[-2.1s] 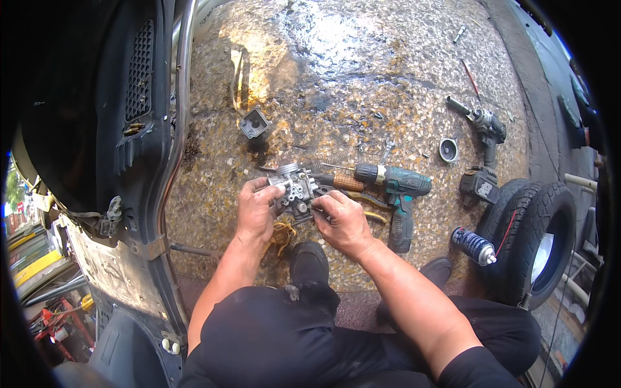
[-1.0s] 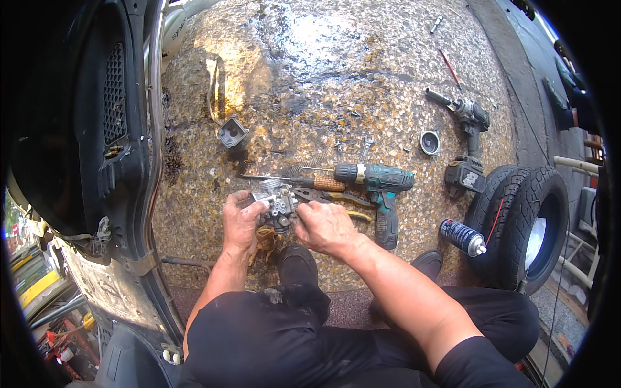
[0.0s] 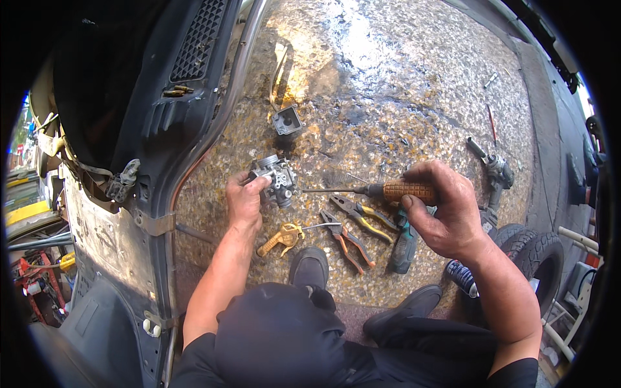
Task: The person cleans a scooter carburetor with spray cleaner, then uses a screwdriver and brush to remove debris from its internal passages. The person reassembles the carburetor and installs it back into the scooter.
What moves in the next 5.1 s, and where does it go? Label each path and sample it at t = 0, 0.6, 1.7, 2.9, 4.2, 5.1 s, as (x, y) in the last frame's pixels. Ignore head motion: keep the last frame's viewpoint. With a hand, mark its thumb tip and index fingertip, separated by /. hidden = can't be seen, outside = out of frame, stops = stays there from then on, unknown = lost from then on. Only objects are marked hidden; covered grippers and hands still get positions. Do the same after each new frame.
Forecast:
screwdriver with orange-brown handle: (383, 191) (376, 193) (369, 187) (370, 186) (374, 186) (369, 186)
right hand: (408, 201)/(411, 177) (406, 202)/(402, 180) (394, 198)/(396, 166) (392, 186)/(400, 168) (392, 188)/(401, 163) (387, 194)/(395, 168)

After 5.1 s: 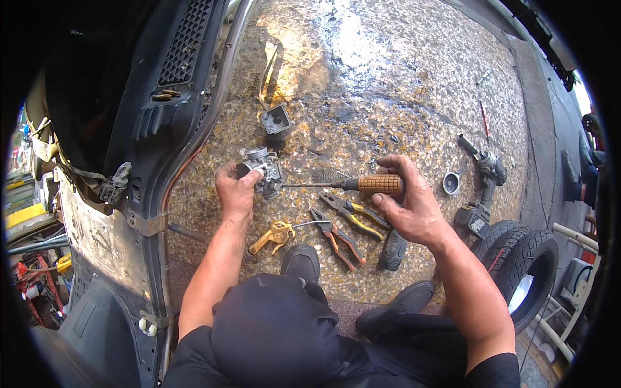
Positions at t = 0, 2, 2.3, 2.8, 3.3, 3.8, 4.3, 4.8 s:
silver carburetor body: (263, 172) (263, 173) (263, 174) (262, 175) (263, 176) (275, 189) (295, 197) (296, 196)
screwdriver with orange-brown handle: (356, 184) (352, 187) (350, 186) (349, 189) (350, 192) (373, 220) (388, 224) (388, 224)
left hand: (256, 172)/(238, 163) (255, 173)/(237, 163) (255, 172)/(237, 163) (255, 173)/(237, 163) (257, 174)/(238, 166) (270, 194)/(258, 174) (293, 208)/(282, 179) (297, 205)/(283, 177)
right hand: (375, 192)/(382, 166) (369, 198)/(380, 172) (372, 196)/(382, 172) (369, 194)/(379, 176) (370, 195)/(378, 183) (390, 207)/(390, 205) (274, 132)/(275, 122) (178, 95)/(181, 91)

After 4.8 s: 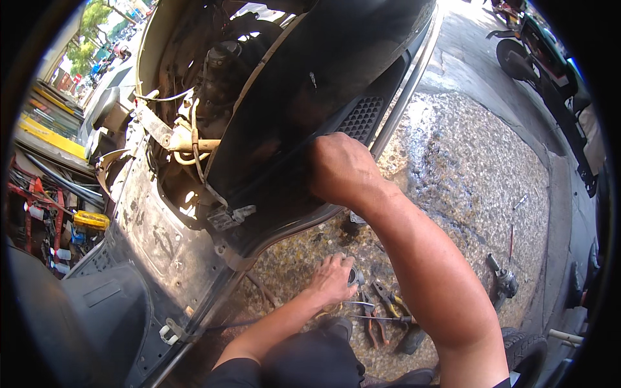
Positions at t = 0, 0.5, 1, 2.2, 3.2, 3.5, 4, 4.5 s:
silver carburetor body: (355, 277) (355, 280) (354, 283) (354, 283) (354, 283) (354, 283) (344, 270) (352, 267)
long brass jet tube: hidden hidden hidden (389, 262) (391, 267) (409, 267) (399, 279) (389, 281)
left hand: (353, 284)/(348, 259) (367, 271)/(363, 249) (360, 258)/(355, 235) (384, 255)/(378, 270) (387, 261)/(378, 275) (364, 246)/(361, 257) (342, 266)/(339, 249) (337, 240)/(353, 244)
right hand: (319, 172)/(320, 168) (310, 165)/(323, 167) (340, 221)/(343, 208) (391, 265)/(396, 272) (390, 271)/(390, 282) (405, 276)/(412, 275) (397, 283)/(402, 281) (390, 284)/(394, 281)

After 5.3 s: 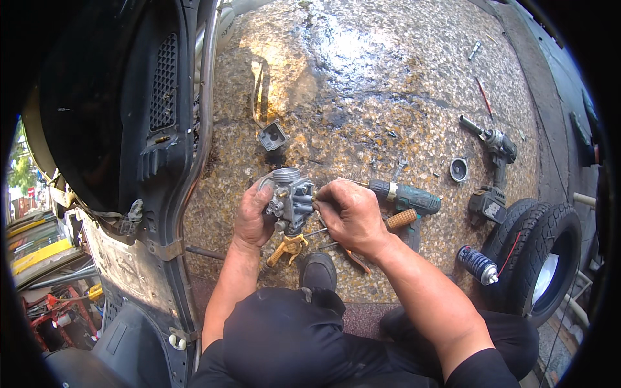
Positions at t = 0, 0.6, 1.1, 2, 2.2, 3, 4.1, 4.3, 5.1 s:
silver carburetor body: (290, 199) (297, 198) (300, 197) (300, 204) (296, 202) (301, 200) (287, 191) (291, 190) (283, 187)
long brass jet tube: (315, 201) (324, 199) (328, 198) (326, 197) (322, 195) hidden (296, 172) (293, 171) (285, 167)
small brass jet: (162, 140) (162, 140) (162, 140) (162, 140) (162, 140) hidden (306, 180) (319, 182) (295, 173)
left hand: (267, 184)/(286, 173) (277, 188)/(287, 171) (284, 190)/(293, 174) (286, 193)/(294, 178) (282, 191)/(290, 179) (291, 191)/(294, 190) (256, 177)/(288, 170) (265, 179)/(283, 167) (251, 177)/(276, 166)
right hand: (322, 203)/(325, 198) (327, 206)/(334, 199) (330, 200)/(340, 203) (327, 201)/(334, 203) (319, 189)/(330, 190) (185, 135)/(184, 132) (314, 186)/(316, 183) (321, 185)/(323, 186) (366, 225)/(363, 235)

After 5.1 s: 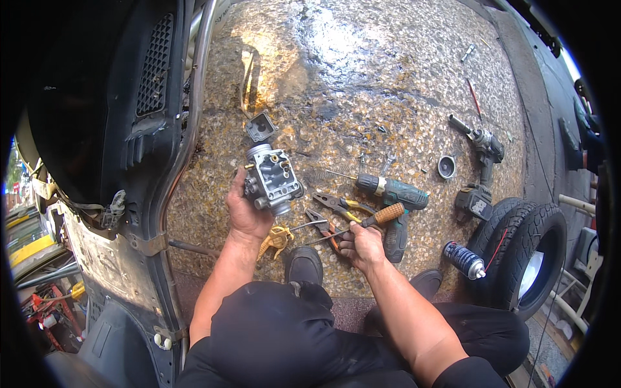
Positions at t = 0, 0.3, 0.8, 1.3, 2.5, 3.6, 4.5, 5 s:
silver carburetor body: (272, 178) (267, 168) (256, 163) (259, 160) (288, 176) hidden (296, 184) (296, 184)
screwdriver with orange-brown handle: (373, 220) (377, 183) (366, 182) (376, 193) (435, 88) (442, 106) (441, 114) (438, 107)
long brass jet tube: (274, 158) (264, 146) (247, 141) (254, 139) (293, 153) hidden (305, 162) (305, 162)
small brass jet: (284, 165) (273, 148) (255, 141) (266, 140) (304, 160) hidden (313, 169) (312, 171)
left hand: (238, 168)/(264, 157) (234, 163)/(258, 149) (222, 164)/(254, 145) (225, 160)/(249, 140) (255, 158)/(288, 149) unknown
right hand: (353, 219)/(350, 229) (344, 189)/(344, 191) (341, 185)/(339, 189) (332, 191)/(331, 193) (352, 138)/(348, 122) (357, 153)/(352, 138) (347, 153)/(347, 147) (343, 153)/(348, 146)

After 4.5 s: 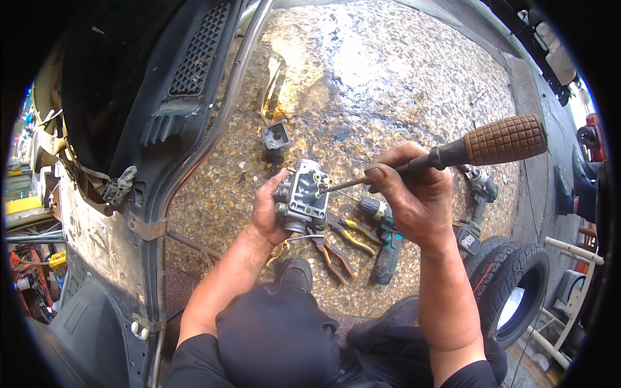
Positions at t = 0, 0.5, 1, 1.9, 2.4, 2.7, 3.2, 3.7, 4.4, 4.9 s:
silver carburetor body: (305, 196) (305, 195) (302, 194) (299, 208) (295, 215) (289, 211) (291, 212) (303, 217) stops
screwdriver with orange-brown handle: (453, 153) (451, 146) (450, 171) (383, 226) (351, 255) stops
left hand: (283, 170)/(312, 173) (281, 169)/(312, 173) (277, 167)/(309, 171) (288, 187)/(300, 190) (290, 201)/(283, 191) (276, 202)/(270, 191) (274, 206)/(268, 195) (263, 209)/(263, 202) (237, 291)/(229, 284) outside
right hand: (369, 174)/(371, 168) (364, 173)/(370, 168) (351, 179)/(358, 175) (377, 253)/(384, 254) (366, 274)/(373, 268) (431, 249)/(432, 237) (450, 238)/(451, 228) (488, 196)/(490, 195) (490, 325)/(493, 319) unknown

